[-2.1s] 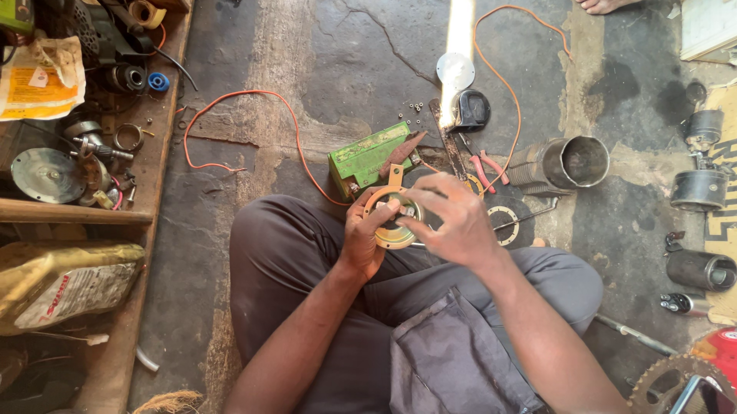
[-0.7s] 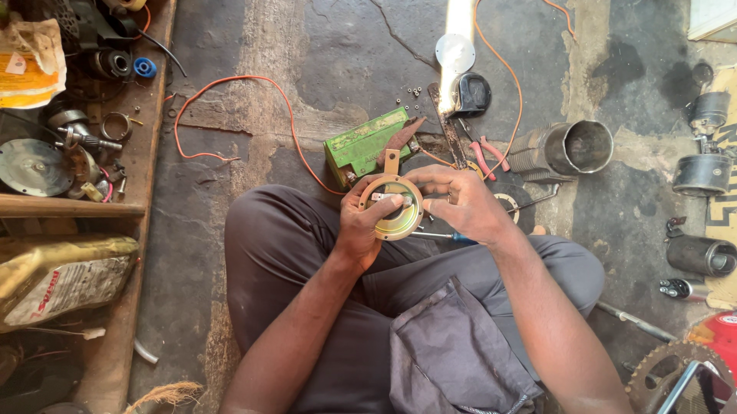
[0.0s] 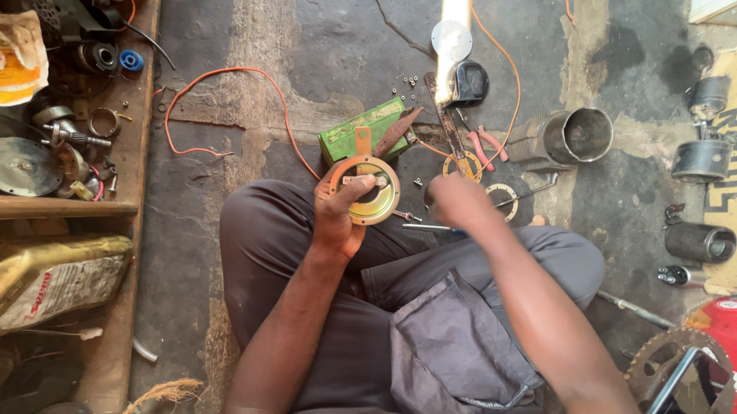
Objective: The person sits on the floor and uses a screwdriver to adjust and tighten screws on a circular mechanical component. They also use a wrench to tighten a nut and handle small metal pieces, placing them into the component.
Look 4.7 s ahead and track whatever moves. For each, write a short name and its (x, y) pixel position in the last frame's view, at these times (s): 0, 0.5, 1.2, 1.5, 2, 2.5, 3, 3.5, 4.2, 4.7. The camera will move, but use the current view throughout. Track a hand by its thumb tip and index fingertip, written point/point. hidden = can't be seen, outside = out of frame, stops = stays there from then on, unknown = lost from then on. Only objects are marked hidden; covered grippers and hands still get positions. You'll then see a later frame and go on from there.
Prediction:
round brass horn housing with bracket: (364, 191) (367, 193) (355, 195) (353, 194) (354, 198) (354, 199) (361, 202) (379, 218) (379, 216) (350, 200)
blue-handled screwdriver: (442, 228) (454, 209) (471, 181) (438, 210) (429, 196) (430, 196) (440, 198) (441, 195) (437, 194) (435, 193)
left hand: (367, 180)/(367, 162) (370, 184)/(372, 165) (348, 181)/(368, 164) (339, 185)/(360, 170) (343, 188)/(363, 176) (344, 189)/(363, 177) (352, 193)/(371, 178) (381, 208)/(401, 196) (380, 207)/(400, 192) (341, 187)/(362, 167)
right hand: (444, 206)/(444, 202) (441, 216)/(444, 216) (471, 192)/(457, 177) (438, 220)/(420, 204) (444, 208)/(424, 181) (438, 207)/(425, 181) (458, 199)/(454, 174) (450, 202)/(445, 176) (444, 193)/(447, 176) (450, 202)/(467, 179)

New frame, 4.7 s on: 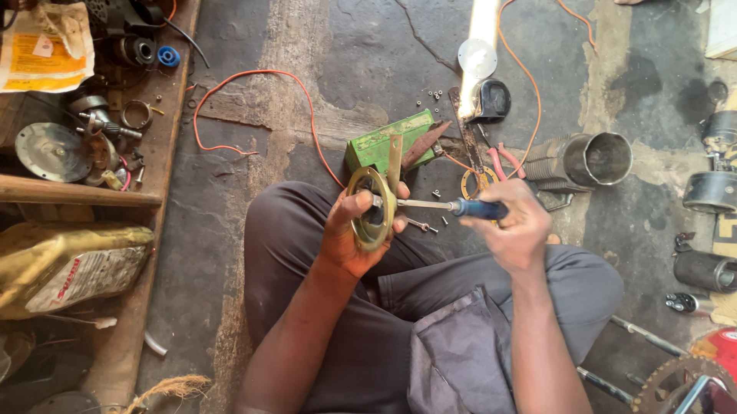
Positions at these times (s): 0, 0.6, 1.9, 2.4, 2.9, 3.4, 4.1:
round brass horn housing with bracket: (371, 208) (367, 207) (369, 207) (369, 205) (370, 211) (372, 189) (409, 208)
left hand: (364, 195)/(384, 177) (356, 191)/(376, 181) (362, 192)/(384, 179) (361, 194)/(386, 181) (363, 200)/(385, 192) (343, 169)/(369, 161) (419, 200)/(414, 190)
right hand: (466, 217)/(484, 196) (483, 222)/(498, 203) (487, 237)/(493, 205) (492, 239)/(488, 209) (485, 231)/(480, 206) (468, 233)/(465, 214) (448, 233)/(440, 225)

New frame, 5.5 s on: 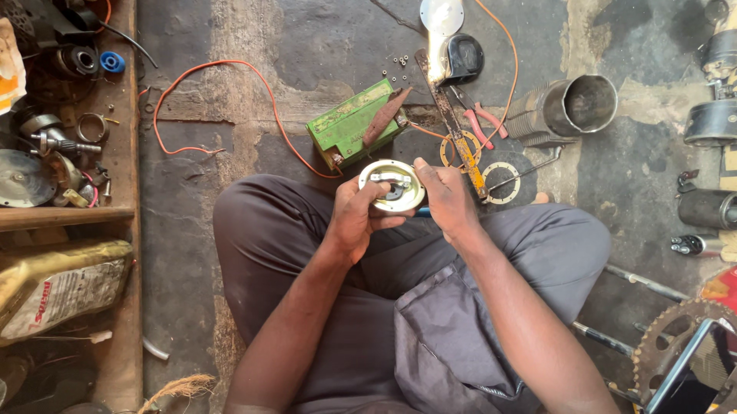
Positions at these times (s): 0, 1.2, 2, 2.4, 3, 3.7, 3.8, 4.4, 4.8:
round brass horn housing with bracket: (391, 186) (393, 188) (386, 190) (382, 184) (354, 181) (361, 182) (361, 183) (369, 190) (380, 194)
left hand: (382, 184)/(398, 178) (373, 180)/(394, 180) (375, 179)/(388, 170) (369, 167)/(385, 165) (346, 168)/(340, 144) (375, 178)/(353, 156) (374, 178)/(356, 157) (377, 180)/(368, 161) (389, 191)/(376, 171)
right hand: (420, 162)/(407, 187) (413, 183)/(403, 193) (411, 185)/(398, 193) (434, 153)/(414, 168) (459, 150)/(450, 153) (411, 148)/(412, 157) (414, 152)/(413, 157) (401, 160)/(406, 152) (426, 166)/(425, 156)

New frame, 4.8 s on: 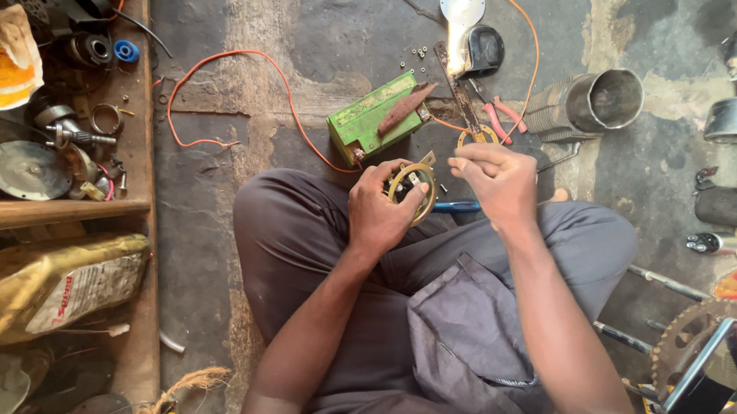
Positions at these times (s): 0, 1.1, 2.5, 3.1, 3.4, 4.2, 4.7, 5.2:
round brass horn housing with bracket: (412, 191) (427, 188) (436, 188) (438, 190) (438, 190) (439, 189) (439, 190) (414, 179)
tiny steel nut: (453, 170) (443, 163) (431, 171) (434, 176) (433, 174) (434, 173) (435, 173) hidden
left hand: (422, 187)/(408, 167) (409, 171)/(433, 177) (415, 192)/(422, 165) (421, 202)/(429, 164) (422, 203)/(430, 163) (419, 205)/(428, 164) (419, 204)/(429, 162) (380, 175)/(398, 138)
right hand: (459, 161)/(458, 151) (451, 164)/(446, 161) (439, 174)/(441, 162) (441, 181)/(441, 168) (442, 177)/(441, 170) (440, 178)/(446, 168) (440, 176)/(443, 167) (455, 156)/(454, 149)

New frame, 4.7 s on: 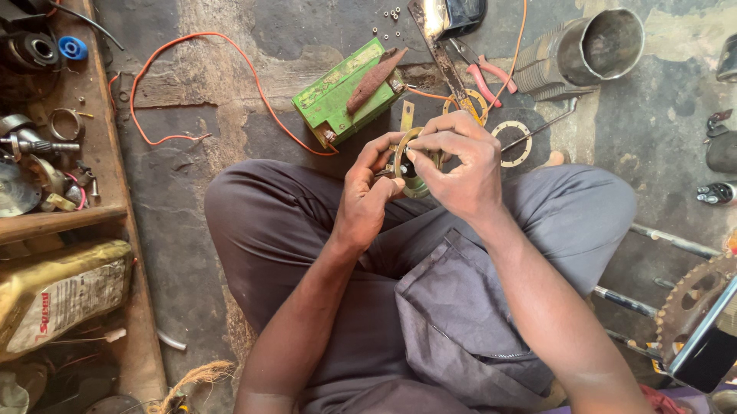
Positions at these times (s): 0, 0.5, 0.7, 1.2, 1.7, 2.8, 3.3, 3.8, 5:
round brass horn housing with bracket: (413, 167) (386, 157) (370, 172) (375, 180) (371, 168) (375, 167) (378, 168) stops
small silver wrench: hidden hidden hidden hidden hidden (431, 120) (410, 156) (411, 165) (411, 163)
left hand: (394, 183)/(403, 136) (347, 156)/(364, 113) (324, 145)/(352, 125) (335, 141)/(366, 140) (382, 158)/(361, 125) (395, 163)/(375, 138) (393, 169)/(379, 136) (396, 175)/(384, 143) (394, 176)/(383, 143)
right hand: (413, 152)/(415, 142) (432, 126)/(431, 119) (408, 169)/(409, 165) (392, 169)/(397, 167) (422, 144)/(425, 123) (434, 128)/(425, 118) (413, 153)/(413, 147) (426, 157)/(414, 158) (425, 159)/(414, 155)

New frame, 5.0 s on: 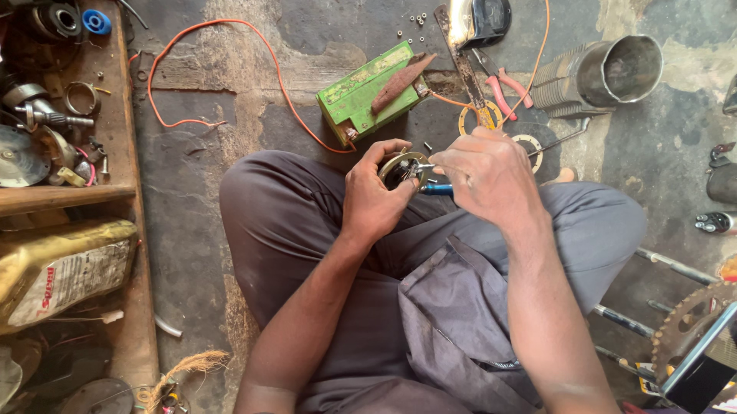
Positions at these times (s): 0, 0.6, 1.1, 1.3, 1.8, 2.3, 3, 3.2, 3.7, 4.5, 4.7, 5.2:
round brass horn housing with bracket: (403, 171) (383, 155) (380, 153) (385, 160) (393, 170) (401, 175) (406, 179) (407, 179) (388, 157) stops
small silver wrench: (433, 168) (408, 170) (417, 173) (441, 155) (432, 162) (432, 173) (433, 178) (437, 177) (425, 161) (431, 155) (435, 159) (427, 165)
left hand: (413, 179)/(405, 147) (399, 155)/(380, 128) (398, 152)/(369, 122) (402, 161)/(369, 122) (405, 173)/(386, 132) (408, 178)/(394, 138) (414, 184)/(402, 142) (414, 185)/(400, 144) (401, 159)/(369, 132) (389, 156)/(360, 127) (396, 160)/(368, 126) (395, 160)/(372, 125)
right hand: (447, 166)/(437, 161) (416, 171)/(405, 167) (418, 174)/(412, 178) (446, 158)/(444, 149) (444, 163)/(441, 156) (451, 171)/(441, 165) (444, 175)/(444, 170) (450, 170)/(450, 168) (431, 158)/(425, 165) (435, 163)/(428, 146) (444, 162)/(435, 150) (435, 171)/(431, 169)

